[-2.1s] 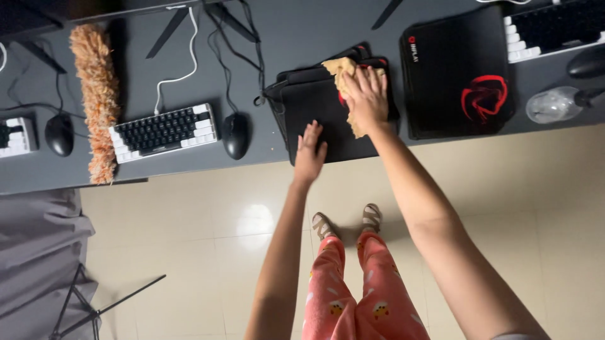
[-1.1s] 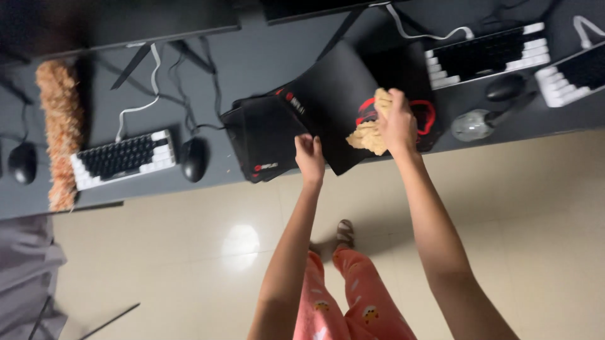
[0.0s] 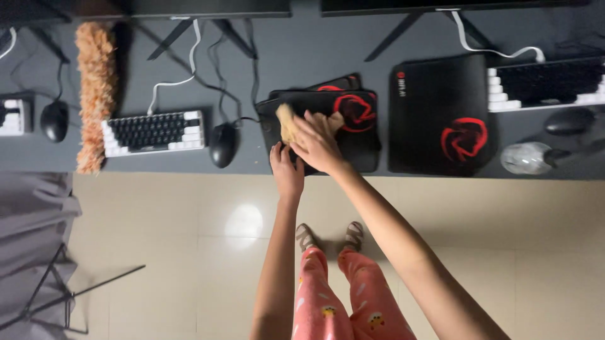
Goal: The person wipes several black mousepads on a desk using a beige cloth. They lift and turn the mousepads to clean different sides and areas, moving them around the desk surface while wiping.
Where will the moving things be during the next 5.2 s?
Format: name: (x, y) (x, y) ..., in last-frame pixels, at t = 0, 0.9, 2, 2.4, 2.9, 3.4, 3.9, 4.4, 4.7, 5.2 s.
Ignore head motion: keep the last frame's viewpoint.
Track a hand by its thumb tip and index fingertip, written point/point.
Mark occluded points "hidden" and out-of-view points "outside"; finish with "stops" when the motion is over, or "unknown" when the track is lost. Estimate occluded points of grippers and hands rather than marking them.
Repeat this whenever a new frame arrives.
beige cloth: (304, 125) (348, 116) (314, 122) (356, 102) (376, 135) (461, 147) (415, 153) (297, 142) (271, 137) (263, 154)
black mousepad with red swirl: (331, 130) (331, 130) (331, 130) (331, 130) (338, 128) (439, 114) (445, 119) stops
left hand: (297, 157)/(287, 146) (326, 167)/(299, 140) (295, 161)/(276, 141) (313, 174)/(296, 157) (319, 162)/(323, 161) (395, 149)/(384, 133) (375, 156)/(374, 148) (297, 163)/(290, 153) (297, 183)/(289, 160) (305, 198)/(295, 172)
right hand: (293, 143)/(294, 124) (343, 121)/(342, 104) (306, 133)/(305, 115) (346, 107)/(352, 84) (382, 113)/(386, 105) (469, 136)/(475, 132) (421, 126)/(425, 127) (299, 158)/(302, 141) (274, 146)/(261, 139) (270, 168)/(266, 159)

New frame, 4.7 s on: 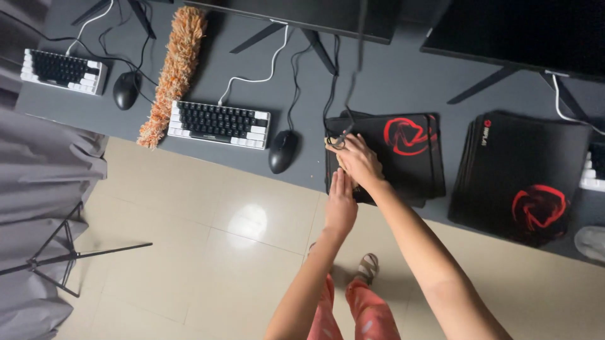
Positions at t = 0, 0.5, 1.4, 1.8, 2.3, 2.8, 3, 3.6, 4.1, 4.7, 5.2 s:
beige cloth: (338, 147) (327, 161) (333, 158) (334, 121) (369, 130) (421, 150) (414, 169) (416, 171) (473, 211) (485, 225) (504, 236)
black mousepad with red swirl: (383, 157) (383, 157) (383, 157) (383, 157) (383, 157) (383, 157) (383, 157) (383, 152) (503, 175) (525, 173) (527, 178)
left hand: (348, 199)/(346, 174) (352, 217)/(350, 188) (365, 226)/(360, 217) (350, 200)/(343, 205) (374, 175)/(364, 153) (379, 197)/(368, 160) (378, 198)/(366, 161) (382, 213)/(378, 195) (445, 183)/(441, 168) (477, 218)/(480, 194) (458, 223)/(472, 197)
right hand: (338, 156)/(328, 146) (329, 177)/(328, 167) (334, 178)/(331, 160) (330, 139)/(329, 122) (368, 143)/(367, 125) (408, 166)/(416, 151) (406, 187)/(412, 169) (414, 149)/(424, 144) (503, 194)/(504, 190) (509, 211)/(524, 220) (525, 230)/(555, 242)

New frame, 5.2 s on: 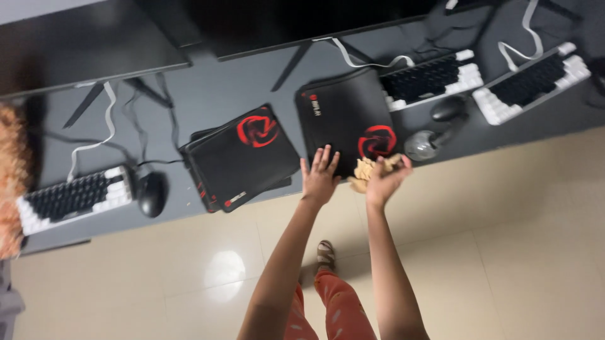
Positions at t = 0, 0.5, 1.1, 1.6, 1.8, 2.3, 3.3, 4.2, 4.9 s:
beige cloth: (371, 171) (231, 165) (220, 146) (262, 150) (265, 135) (235, 182) (208, 162) (277, 149) (277, 153)
left hand: (340, 178)/(337, 152) (254, 198)/(230, 181) (237, 204)/(215, 192) (234, 205)/(218, 194) (234, 202)/(215, 192) (229, 200)/(220, 188) (236, 201)/(223, 191) (247, 205)/(218, 193) (223, 176)/(224, 156)
right hand: (380, 158)/(403, 156) (233, 152)/(235, 144) (194, 167)/(186, 152) (247, 166)/(242, 150) (249, 144)/(249, 127) (221, 193)/(214, 179) (196, 177)/(189, 166) (265, 139)/(272, 124) (268, 158)/(266, 109)

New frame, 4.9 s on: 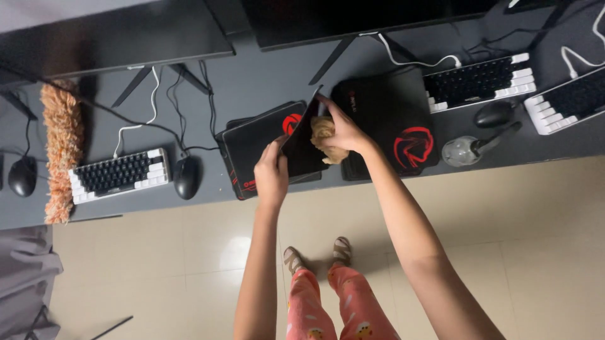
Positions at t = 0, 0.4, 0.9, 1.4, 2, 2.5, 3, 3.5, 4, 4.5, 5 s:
beige cloth: (327, 140) (399, 164) (419, 154) (398, 143) (262, 156) (272, 158) (300, 129) (318, 124) (331, 160) (329, 168) (364, 173)
black mousepad with red swirl: (302, 140) (357, 158) (392, 127) (407, 121) stops
black mousepad with round red logo and stripe: (263, 151) (263, 151) (263, 151) (263, 151) (263, 151) (263, 151) (263, 151) (263, 151) (263, 151) (310, 144) (359, 155)
left hand: (280, 155)/(283, 136) (316, 156)/(323, 140) (362, 149)/(352, 136) (352, 156)/(347, 143) (259, 188)/(247, 170) (279, 189)/(266, 170) (295, 176)/(276, 166) (298, 184)/(274, 167) (294, 183)/(272, 165) (299, 176)/(283, 162) (324, 174)/(324, 160)
right hand: (317, 144)/(322, 96) (384, 161)/(382, 134) (419, 131)/(432, 136) (394, 127)/(413, 116) (254, 170)/(243, 158) (267, 170)/(260, 155) (290, 137)/(292, 114) (307, 130)/(313, 107) (323, 164)/(330, 144) (328, 174)/(328, 166) (354, 164)/(376, 121)

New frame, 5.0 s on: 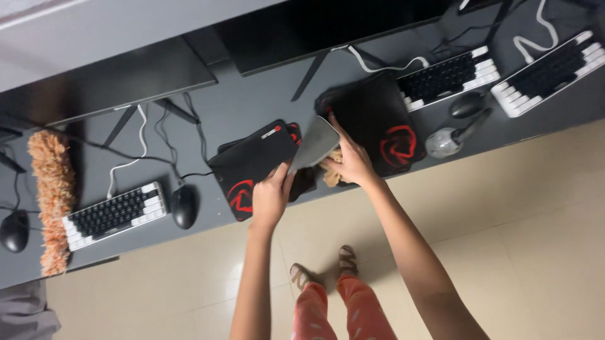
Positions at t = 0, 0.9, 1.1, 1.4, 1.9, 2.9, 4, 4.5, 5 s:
beige cloth: (333, 168) (392, 149) (397, 148) (387, 144) (267, 172) (249, 161) (307, 142) (318, 172) (311, 202)
black mousepad with round red logo and stripe: (314, 146) (365, 121) stops
black mousepad with red swirl: (257, 168) (257, 168) (257, 168) (257, 168) (257, 168) (257, 168) (257, 168) (267, 160) (280, 145)
left hand: (292, 173)/(290, 160) (335, 157)/(329, 157) (343, 163)/(335, 158) (338, 169)/(330, 162) (244, 200)/(235, 191) (260, 202)/(236, 188) (253, 188)/(246, 186) (253, 187)/(242, 188) (290, 158)/(284, 150)
right hand: (323, 161)/(334, 117) (396, 129)/(396, 118) (402, 128)/(403, 117) (389, 128)/(395, 117) (254, 195)/(249, 190) (233, 178)/(224, 165) (289, 149)/(288, 131) (308, 179)/(301, 167) (317, 166)/(303, 172)

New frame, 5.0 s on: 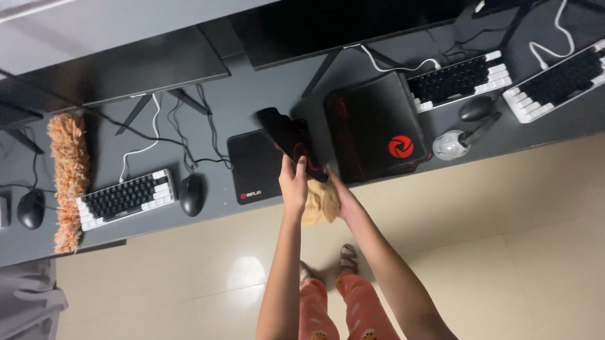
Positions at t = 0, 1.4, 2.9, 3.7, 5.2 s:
beige cloth: (320, 202) (403, 124) (290, 131) (316, 150) (312, 162)
black mousepad with red swirl: (293, 144) (375, 121) stops
black mousepad with red swirl: (265, 165) (265, 165) (265, 165) (265, 165) (288, 160)
left hand: (302, 157)/(296, 149) (326, 186)/(327, 178) (282, 194)/(261, 179) (278, 193)/(262, 178) (285, 163)/(281, 155)
right hand: (328, 167)/(313, 172) (387, 123)/(409, 109) (281, 142)/(280, 123) (308, 162)/(310, 142) (305, 158)/(315, 123)

